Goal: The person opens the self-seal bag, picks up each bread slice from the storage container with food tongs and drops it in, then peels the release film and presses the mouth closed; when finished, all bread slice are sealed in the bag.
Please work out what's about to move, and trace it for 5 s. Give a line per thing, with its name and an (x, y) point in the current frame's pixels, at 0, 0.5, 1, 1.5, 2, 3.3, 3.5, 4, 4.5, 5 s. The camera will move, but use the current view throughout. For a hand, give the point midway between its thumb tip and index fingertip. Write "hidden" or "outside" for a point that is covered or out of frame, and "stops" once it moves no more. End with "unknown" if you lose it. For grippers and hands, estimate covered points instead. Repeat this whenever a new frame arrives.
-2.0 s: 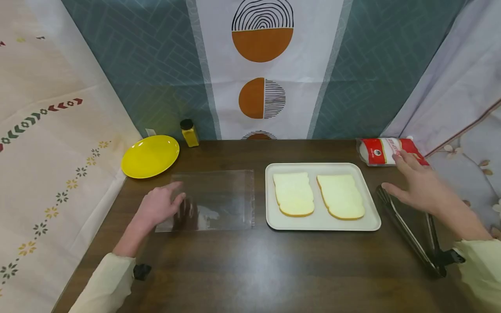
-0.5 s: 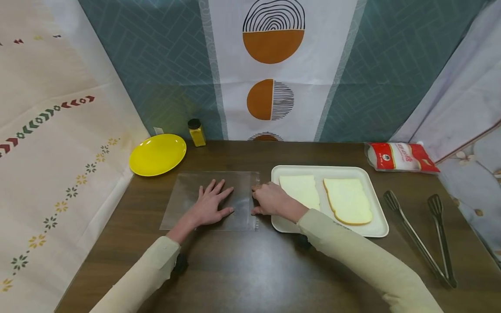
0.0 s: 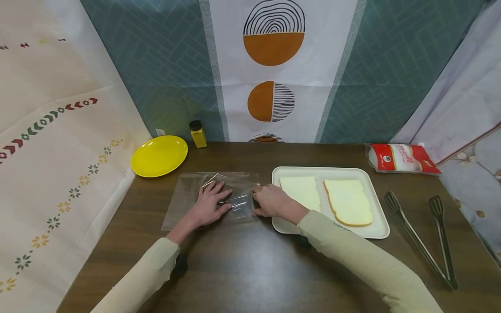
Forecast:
left hand: (229, 199) (226, 197) (221, 195) (221, 196) (221, 199) (222, 199) (220, 198) (218, 193) (215, 196) (217, 199)

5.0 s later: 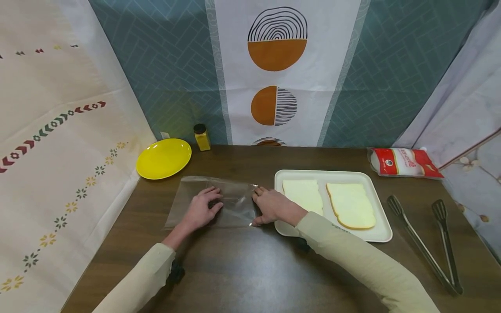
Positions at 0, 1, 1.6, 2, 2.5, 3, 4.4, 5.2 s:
right hand: (250, 210) (250, 210) (247, 210) (244, 210) (246, 214) (246, 214) (446, 234) (433, 238)

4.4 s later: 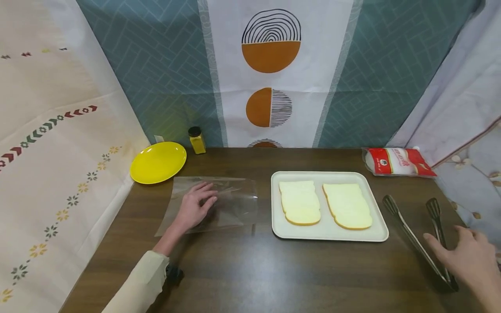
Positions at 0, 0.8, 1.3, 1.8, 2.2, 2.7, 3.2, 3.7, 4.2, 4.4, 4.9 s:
metal food tongs: (426, 241) (424, 238) (426, 237) (399, 240) (383, 245) (373, 244) (364, 237) stops
right hand: (441, 232) (428, 237) (428, 234) (402, 239) (386, 243) (377, 244) (368, 243) (365, 244) stops

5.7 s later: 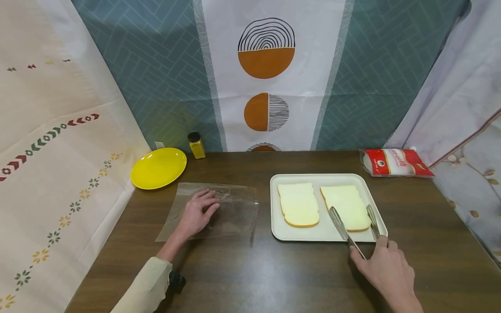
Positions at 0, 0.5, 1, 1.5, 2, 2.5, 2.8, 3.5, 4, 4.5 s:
metal food tongs: (362, 238) (365, 238) (369, 239) (344, 238) (312, 232) (297, 222) (288, 219) (266, 215) (257, 212) (251, 210)
slice of white bread: (345, 208) (347, 200) (340, 195) (306, 203) (269, 211) (255, 211) (247, 211) (231, 210) (225, 209) (222, 208)
right hand: (366, 251) (369, 250) (368, 245) (342, 237) (315, 232) (300, 225) (292, 221) (270, 217) (260, 214) (255, 211)

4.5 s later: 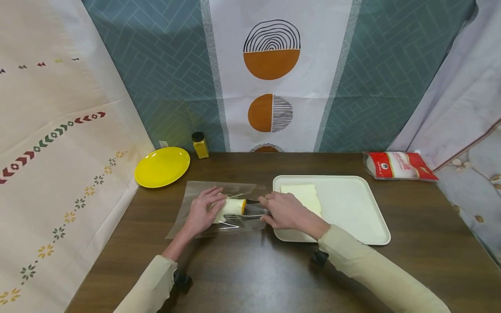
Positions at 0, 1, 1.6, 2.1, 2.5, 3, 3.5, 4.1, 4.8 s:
metal food tongs: (254, 210) (248, 210) (253, 209) (275, 207) (320, 211) (329, 228) (318, 234) (313, 235) (312, 234)
right hand: (258, 212) (250, 209) (256, 208) (281, 206) (320, 212) (331, 238) (319, 246) (314, 242) (311, 242)

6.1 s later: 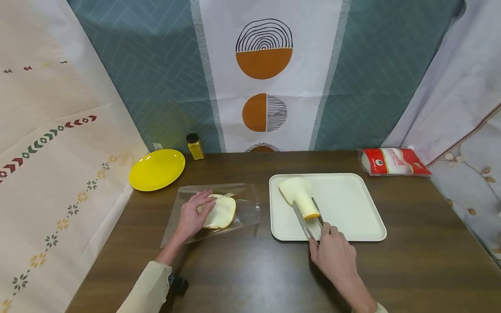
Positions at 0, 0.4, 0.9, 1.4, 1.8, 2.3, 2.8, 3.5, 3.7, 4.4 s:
metal food tongs: (315, 233) (323, 232) (328, 228) (312, 227) (304, 226) (290, 219) (277, 215) (259, 211) (256, 210) (249, 211)
slice of white bread: (300, 197) (299, 197) (292, 198) (275, 205) (263, 210) (251, 210) (239, 209) (227, 208) (224, 208) (221, 209)
right hand: (317, 238) (324, 233) (326, 228) (314, 227) (304, 228) (291, 220) (278, 216) (258, 211) (255, 210) (248, 209)

